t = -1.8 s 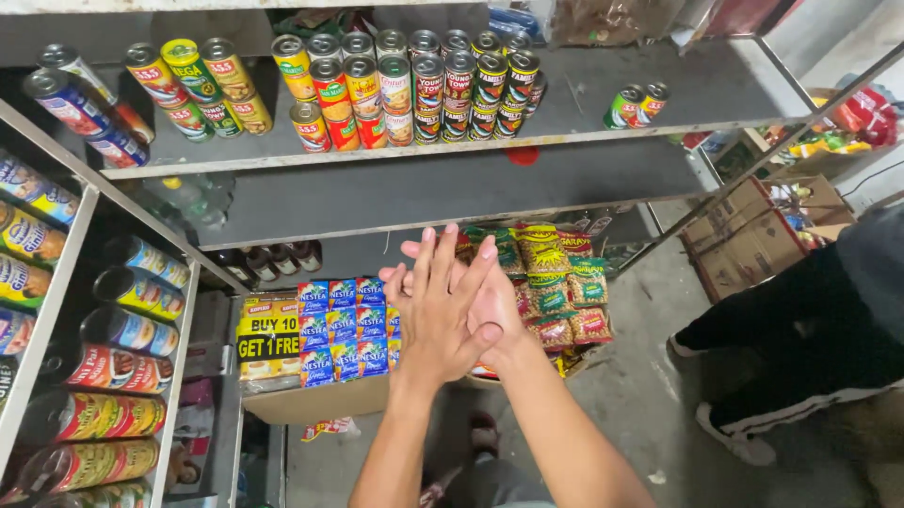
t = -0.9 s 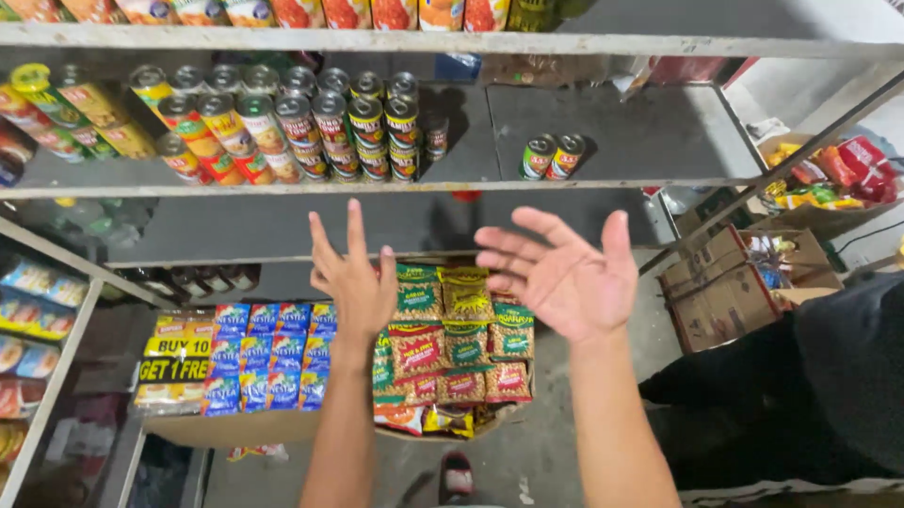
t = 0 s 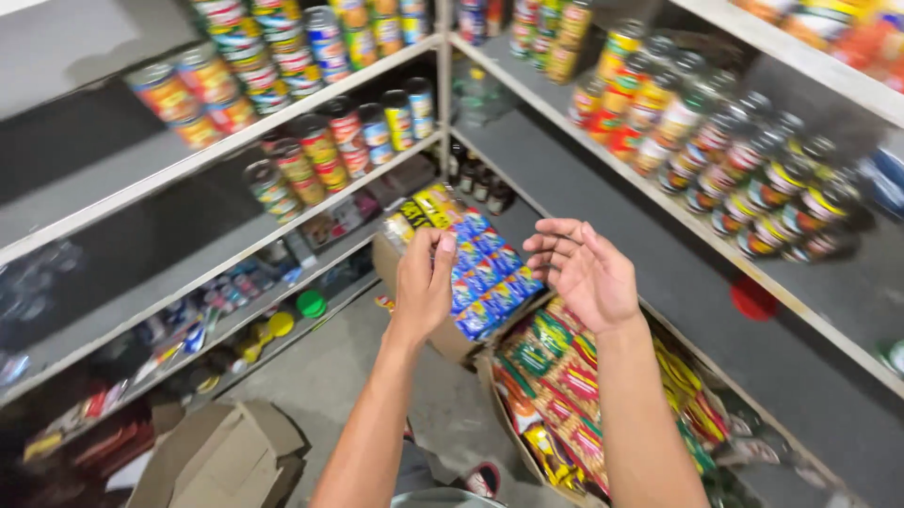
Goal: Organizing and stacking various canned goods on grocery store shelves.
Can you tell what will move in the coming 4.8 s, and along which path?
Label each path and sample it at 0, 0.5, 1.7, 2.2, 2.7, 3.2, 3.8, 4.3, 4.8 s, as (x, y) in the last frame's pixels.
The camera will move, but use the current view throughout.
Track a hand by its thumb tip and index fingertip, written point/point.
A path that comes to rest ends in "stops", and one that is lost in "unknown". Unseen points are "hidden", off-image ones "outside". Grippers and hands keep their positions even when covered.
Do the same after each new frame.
red Young's Town sardine can: (716, 137) (716, 137) (716, 137) (716, 137) (729, 124) (745, 107) (634, 222) (568, 208) (373, 128)
red Young's Town sardine can: (750, 151) (750, 151) (750, 151) (750, 151) (768, 146) (819, 160) (761, 211) (629, 134) (388, 39)
left hand: (450, 238)/(449, 245) (280, 210)/(289, 244) (673, 198)/(695, 189) (704, 141)/(711, 110) (743, 144)/(773, 87) (753, 126)/(771, 58) (655, 141)/(698, 159) (574, 116)/(606, 121) (333, 55)/(358, 62)
right hand: (589, 226)/(543, 226) (355, 179)/(331, 186) (704, 230)/(691, 222) (777, 183)/(783, 177) (751, 156)/(808, 113) (792, 158)/(870, 128) (837, 176)/(782, 157) (643, 93)/(640, 69) (333, 46)/outside

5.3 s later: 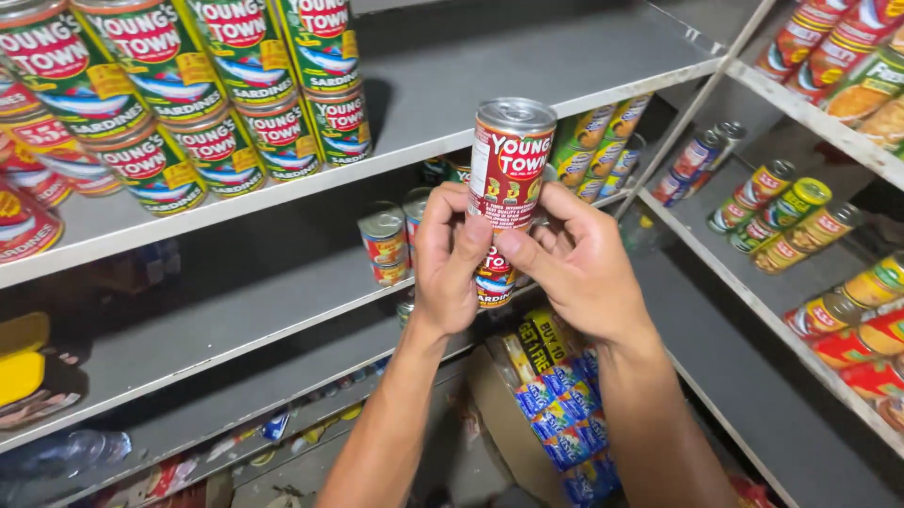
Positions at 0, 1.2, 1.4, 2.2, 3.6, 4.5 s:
red Young's Town sardine can: (492, 272) (449, 96) (448, 96) (454, 96) (452, 100) (462, 96)
red Young's Town sardine can: (510, 162) (440, 7) (445, 5) (457, 7) (451, 9) (459, 8)
left hand: (476, 223)/(487, 210) (422, 61)/(394, 24) (433, 79)/(409, 42) (449, 82)/(425, 40) (461, 106)/(429, 55) (470, 104)/(445, 43)
right hand: (504, 239)/(498, 197) (441, 70)/(435, 50) (445, 74)/(436, 52) (463, 73)/(443, 38) (467, 71)/(442, 48) (467, 73)/(448, 43)

